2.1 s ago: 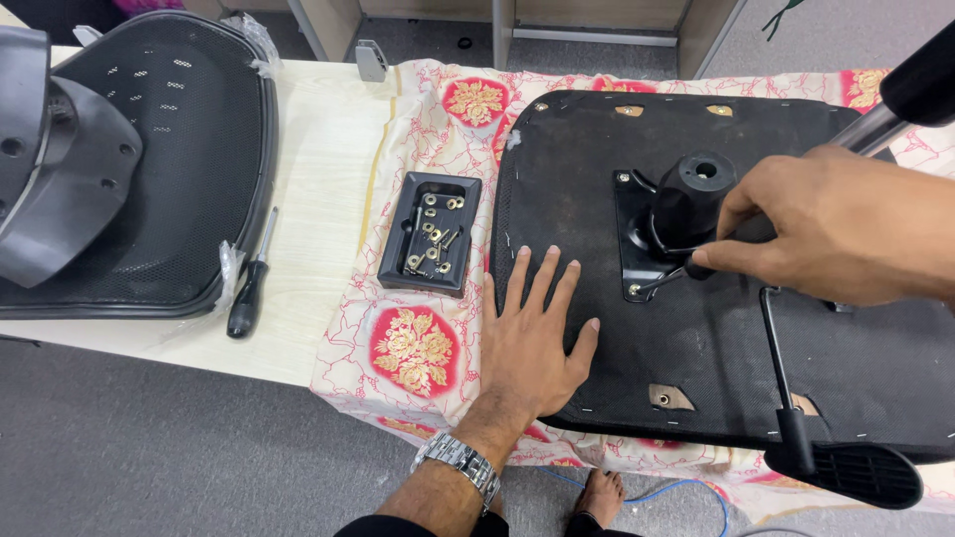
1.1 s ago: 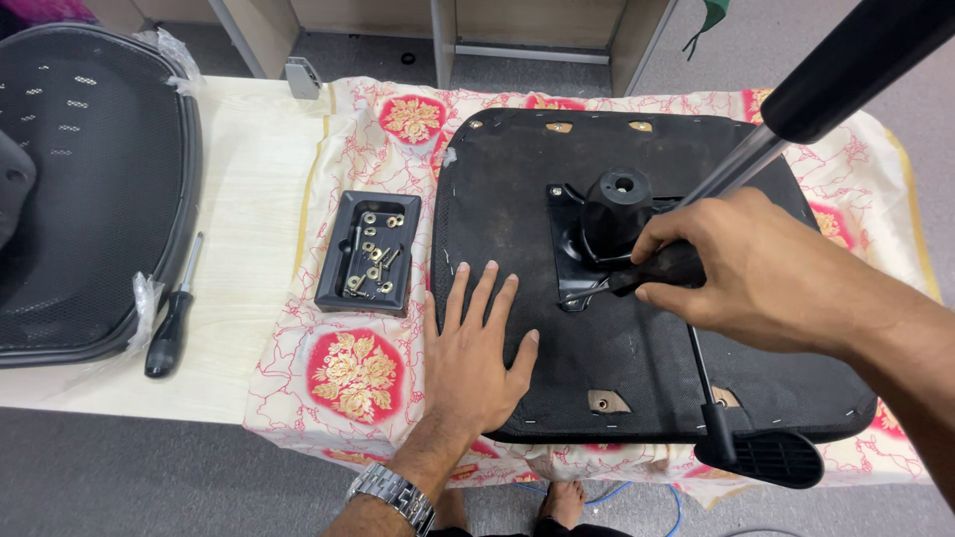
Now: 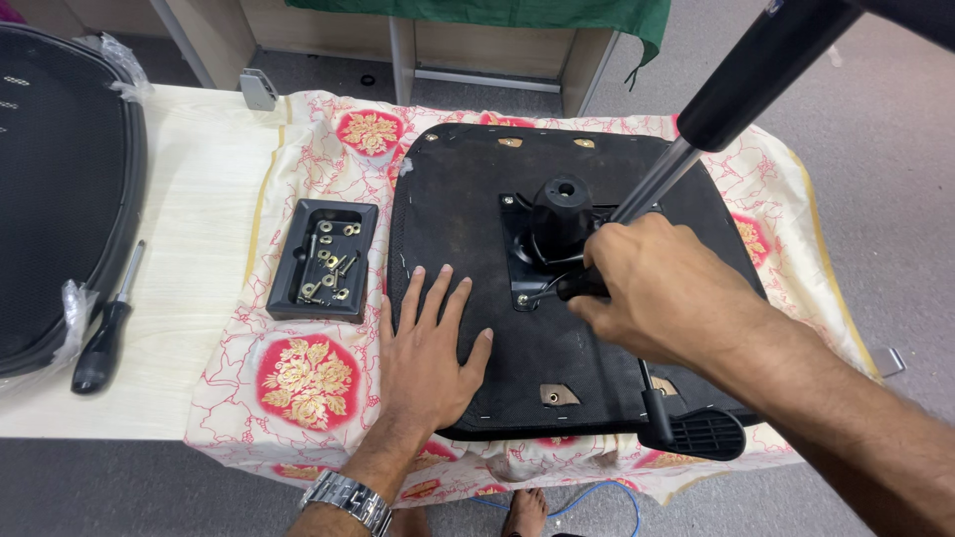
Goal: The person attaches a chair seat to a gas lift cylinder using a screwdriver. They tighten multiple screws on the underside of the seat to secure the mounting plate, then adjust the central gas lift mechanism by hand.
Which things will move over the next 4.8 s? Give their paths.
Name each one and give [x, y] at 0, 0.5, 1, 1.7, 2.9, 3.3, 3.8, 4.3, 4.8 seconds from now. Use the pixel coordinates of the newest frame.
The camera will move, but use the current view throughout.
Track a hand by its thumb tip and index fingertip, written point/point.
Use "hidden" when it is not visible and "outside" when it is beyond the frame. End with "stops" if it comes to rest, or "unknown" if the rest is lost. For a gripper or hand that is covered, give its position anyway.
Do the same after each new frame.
black-handled screwdriver: [573, 285] [551, 284] [559, 275] [564, 272] [575, 291] [577, 288] [579, 299] [584, 309] [543, 303]
right hand: [581, 305]/[607, 283] [578, 286]/[581, 280] [562, 282]/[567, 271] [569, 290]/[562, 261] [595, 321]/[579, 279] [592, 274]/[620, 307] [587, 322]/[592, 299] [599, 320]/[618, 314] [554, 339]/[582, 339]

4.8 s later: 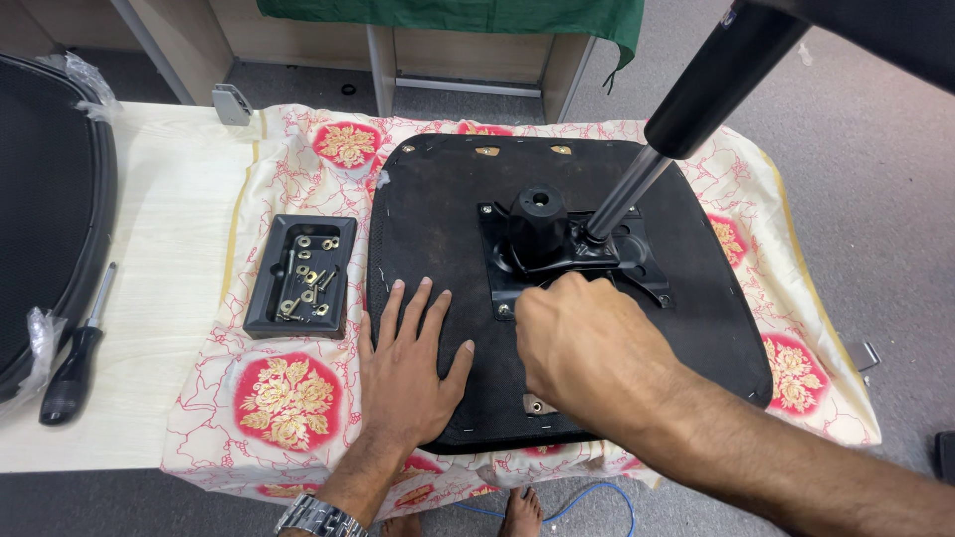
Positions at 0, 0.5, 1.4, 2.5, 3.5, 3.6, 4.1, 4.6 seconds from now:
black-handled screwdriver: [519, 313] [533, 318] [552, 312] [539, 323] [566, 302] [580, 302] [586, 309] [602, 320]
right hand: [531, 348]/[559, 348] [553, 345]/[573, 346] [560, 309]/[589, 316] [538, 337]/[576, 346] [577, 302]/[594, 300] [591, 298]/[605, 295] [607, 317]/[615, 303] [620, 320]/[616, 317]

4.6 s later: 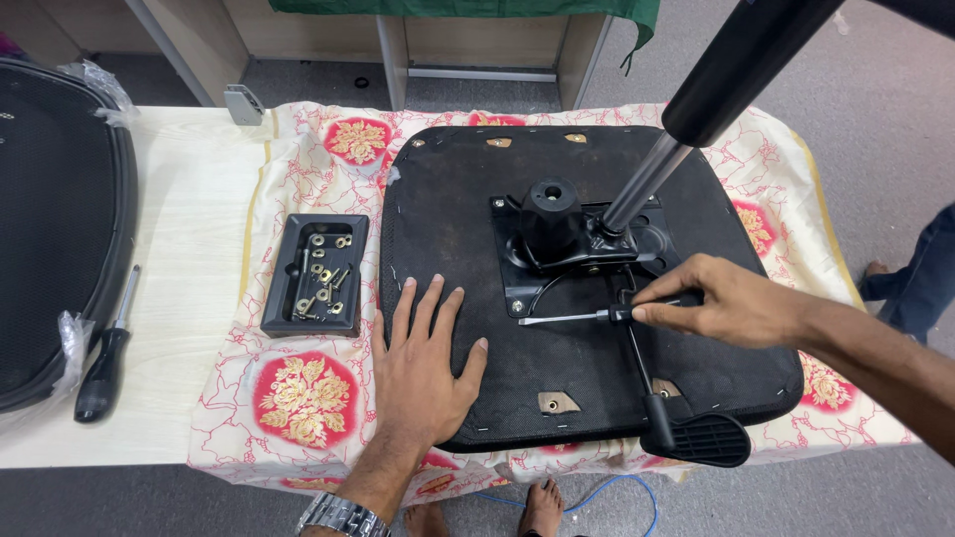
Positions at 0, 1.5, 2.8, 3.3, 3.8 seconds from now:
black-handled screwdriver: [619, 315] [569, 316] [569, 294] [560, 286] [564, 283]
right hand: [639, 314]/[634, 311] [582, 335]/[614, 343] [592, 292]/[617, 282] [588, 280]/[612, 287] [575, 280]/[608, 284]

